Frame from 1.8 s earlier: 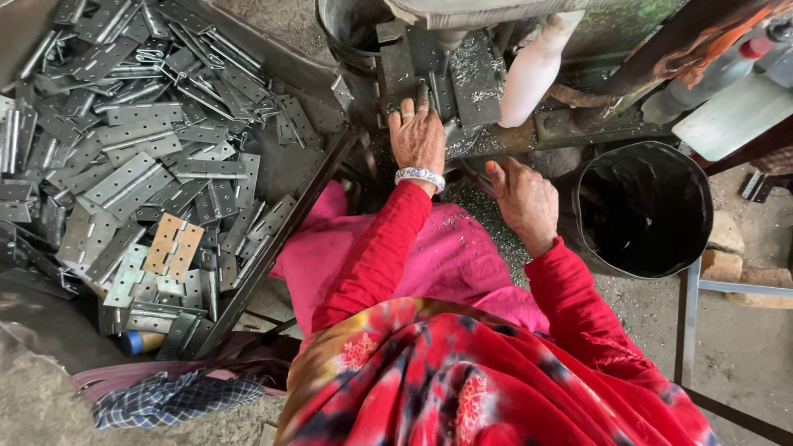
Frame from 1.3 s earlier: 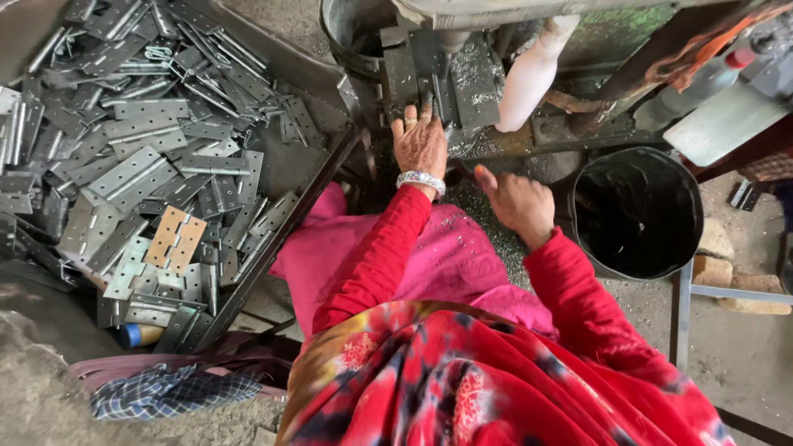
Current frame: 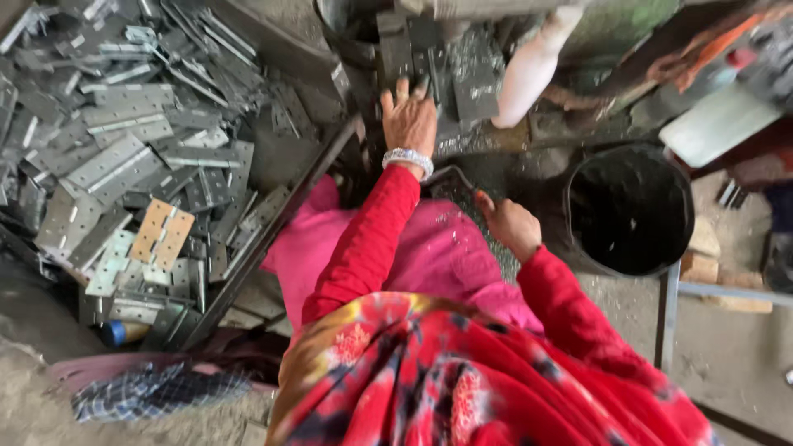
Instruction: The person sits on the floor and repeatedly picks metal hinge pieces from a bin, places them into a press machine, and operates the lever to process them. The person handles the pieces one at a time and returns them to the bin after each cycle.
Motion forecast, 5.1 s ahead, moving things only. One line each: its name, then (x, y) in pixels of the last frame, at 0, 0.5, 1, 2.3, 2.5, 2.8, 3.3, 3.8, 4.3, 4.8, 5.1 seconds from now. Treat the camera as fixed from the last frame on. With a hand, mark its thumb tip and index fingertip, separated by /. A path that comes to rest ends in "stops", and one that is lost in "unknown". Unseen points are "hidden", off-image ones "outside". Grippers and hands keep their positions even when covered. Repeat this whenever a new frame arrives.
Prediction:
bent metal press lever: (468, 185) (463, 184) (463, 183) (455, 184) (453, 176) (467, 186) (491, 202) (513, 218) (479, 193) (476, 180) (475, 172)
steel hinge: (295, 110) (295, 110) (295, 110) (306, 128) (439, 147) (461, 149) (460, 161) (481, 171) (433, 112) (434, 115) (431, 102)
left hand: (430, 107)/(427, 106) (425, 105)/(422, 94) (417, 112)/(418, 98) (312, 143)/(293, 138) (432, 164)/(428, 154) (466, 166)/(455, 151) (469, 171)/(465, 164) (455, 173)/(462, 166) (449, 140)/(430, 117) (447, 144)/(432, 129) (451, 124)/(430, 112)
right hand: (480, 193)/(498, 218) (478, 188)/(495, 207) (479, 186)/(493, 192) (465, 175)/(475, 161) (463, 186)/(471, 147) (466, 190)/(473, 141) (477, 180)/(469, 160) (506, 178)/(494, 156) (494, 180)/(501, 181) (488, 163)/(493, 161) (487, 162)/(493, 158)

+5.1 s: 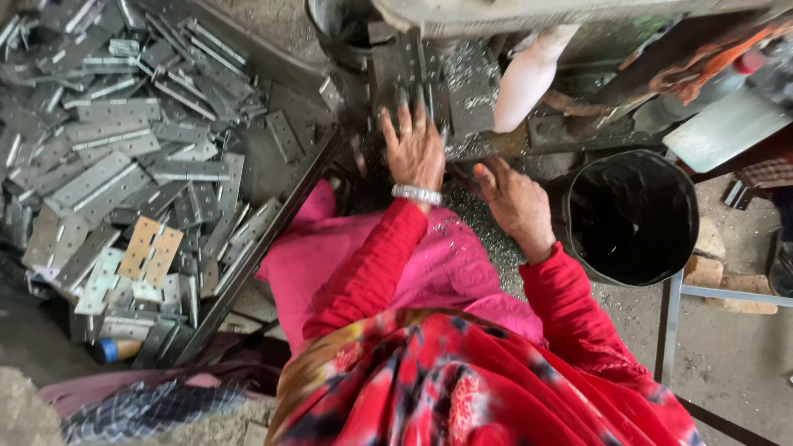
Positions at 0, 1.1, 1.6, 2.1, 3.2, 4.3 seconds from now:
bent metal press lever: (466, 180) (470, 203) (471, 196) (470, 198) (472, 186) (467, 195)
steel hinge: (424, 105) (421, 104) (420, 75) (420, 68) (429, 119) (422, 83)
left hand: (444, 128)/(423, 116) (439, 127)/(427, 111) (429, 111)/(424, 94) (429, 106)/(424, 86) (444, 157)/(429, 126) (433, 117)/(426, 109)
right hand: (478, 169)/(486, 164) (479, 209)/(495, 228) (480, 206)/(495, 220) (479, 208)/(491, 218) (484, 163)/(501, 178) (481, 200)/(496, 216)

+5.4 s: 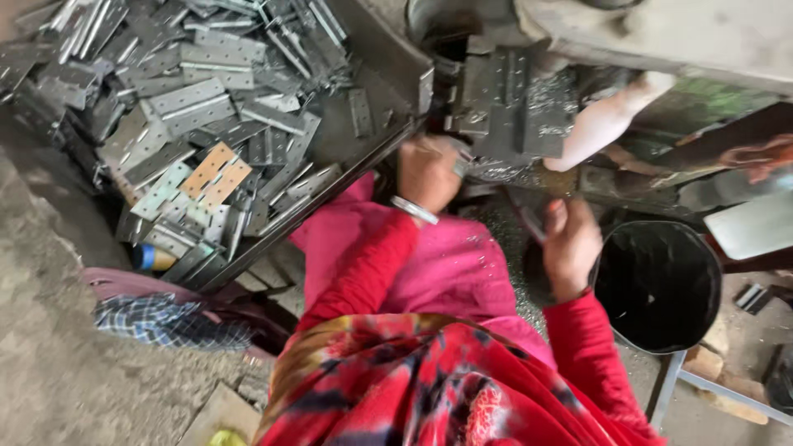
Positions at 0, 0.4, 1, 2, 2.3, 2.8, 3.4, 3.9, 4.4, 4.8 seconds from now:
bent metal press lever: (523, 216) (531, 193) (526, 196) (561, 196) (561, 196) (533, 202) (521, 232) (531, 218) (527, 215) (528, 222)
steel hinge: (361, 113) (371, 107) (361, 108) (494, 204) (498, 177) (504, 151) (505, 134) (515, 112) (508, 105) (515, 102)
left hand: (455, 157)/(453, 144) (357, 114)/(349, 104) (366, 127)/(345, 122) (484, 191)/(482, 176) (483, 162)/(479, 145) (525, 173)/(508, 142) (521, 154)/(511, 130) (516, 141)/(514, 120) (511, 137)/(507, 125) (510, 138)/(506, 126)
right hand: (550, 203)/(558, 211) (565, 158)/(562, 174) (553, 172)/(558, 180) (510, 220)/(508, 194) (538, 199)/(568, 170) (551, 205)/(557, 215) (526, 246)/(546, 257) (530, 234)/(550, 246) (527, 230)/(546, 249) (526, 233)/(543, 251)

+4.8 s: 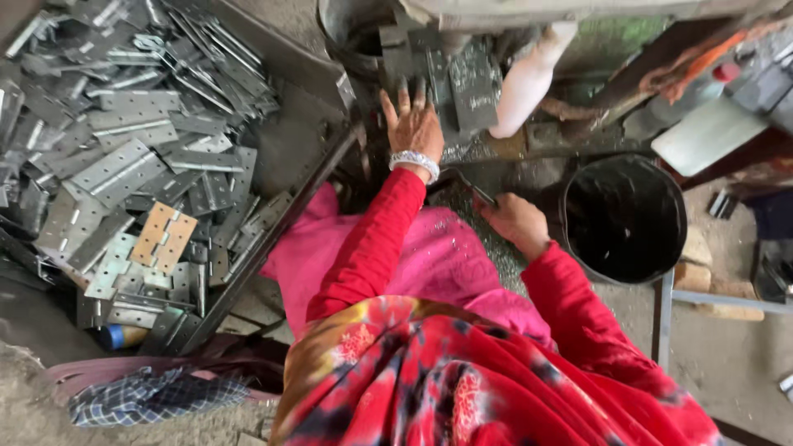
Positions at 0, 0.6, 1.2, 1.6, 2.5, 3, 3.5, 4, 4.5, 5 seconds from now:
bent metal press lever: (475, 190) (473, 202) (479, 185) (490, 189) (476, 186) (470, 176) (467, 203) (471, 197) (471, 194) (461, 200)
steel hinge: (428, 77) (429, 73) (449, 143) (454, 84) (435, 118) (431, 101) (423, 101) (429, 82) (423, 65) (415, 71)
left hand: (432, 114)/(427, 102) (434, 103)/(430, 93) (429, 166)/(432, 152) (462, 111)/(465, 84) (442, 152)/(453, 120) (445, 134)/(430, 107) (446, 125)/(422, 105) (439, 113)/(429, 98) (435, 108)/(424, 91) (433, 100)/(419, 85)
right hand: (475, 201)/(498, 213) (478, 209)/(499, 223) (492, 164)/(506, 175) (495, 161)/(505, 175) (490, 163)/(505, 175) (480, 171)/(497, 177) (475, 211)/(493, 228) (478, 197)/(490, 221) (480, 200)/(496, 220) (476, 209)/(488, 220)

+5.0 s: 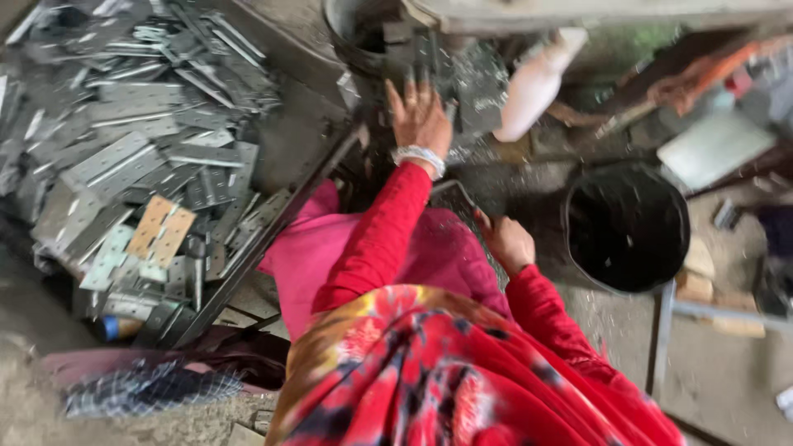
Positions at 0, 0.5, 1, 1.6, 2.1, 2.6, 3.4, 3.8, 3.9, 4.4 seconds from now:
bent metal press lever: (470, 201) (462, 182) (459, 168) (472, 157) (472, 157) (472, 157) (474, 183) (476, 186) (478, 185) (474, 195)
steel hinge: (203, 155) (203, 155) (206, 134) (418, 176) (423, 198) (429, 160) (437, 113) (434, 106) (436, 104) (437, 99)
left hand: (447, 99)/(434, 82) (305, 158)/(303, 147) (225, 133)/(223, 123) (427, 168)/(419, 159) (423, 190)/(424, 177) (416, 146)/(413, 139) (455, 133)/(437, 113) (449, 133)/(437, 106) (448, 130)/(435, 110) (445, 126)/(437, 110)
right hand: (483, 210)/(495, 222) (495, 151)/(518, 147) (488, 139)/(501, 145) (428, 204)/(427, 186) (434, 215)/(430, 189) (463, 176)/(477, 138) (477, 201)/(501, 199) (475, 206)/(500, 206) (475, 207)/(500, 206) (476, 205)/(495, 217)

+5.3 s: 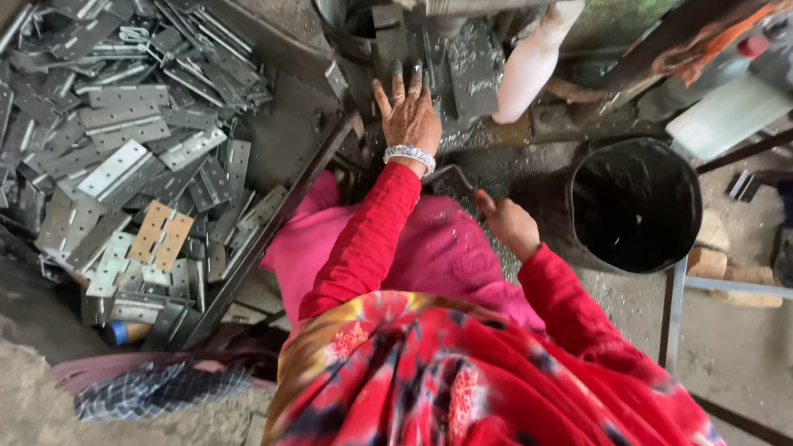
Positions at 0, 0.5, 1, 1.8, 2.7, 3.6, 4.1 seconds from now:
bent metal press lever: (467, 183) (474, 187) (479, 186) (474, 179) (470, 185) (471, 193) (456, 158)
steel hinge: (421, 71) (429, 56) (464, 122) (430, 95) (428, 76) (415, 114) hidden
left hand: (429, 104)/(423, 89) (436, 91)/(429, 72) (434, 139)/(444, 123) (456, 117)/(431, 100) (440, 111)/(428, 102) (438, 131)/(421, 110) (254, 170)/(259, 157)
right hand: (480, 193)/(493, 215) (484, 197)/(498, 207) (499, 145)/(502, 151) (496, 164)/(505, 166) (488, 190)/(499, 208) (486, 197)/(496, 205) (484, 125)/(501, 98)

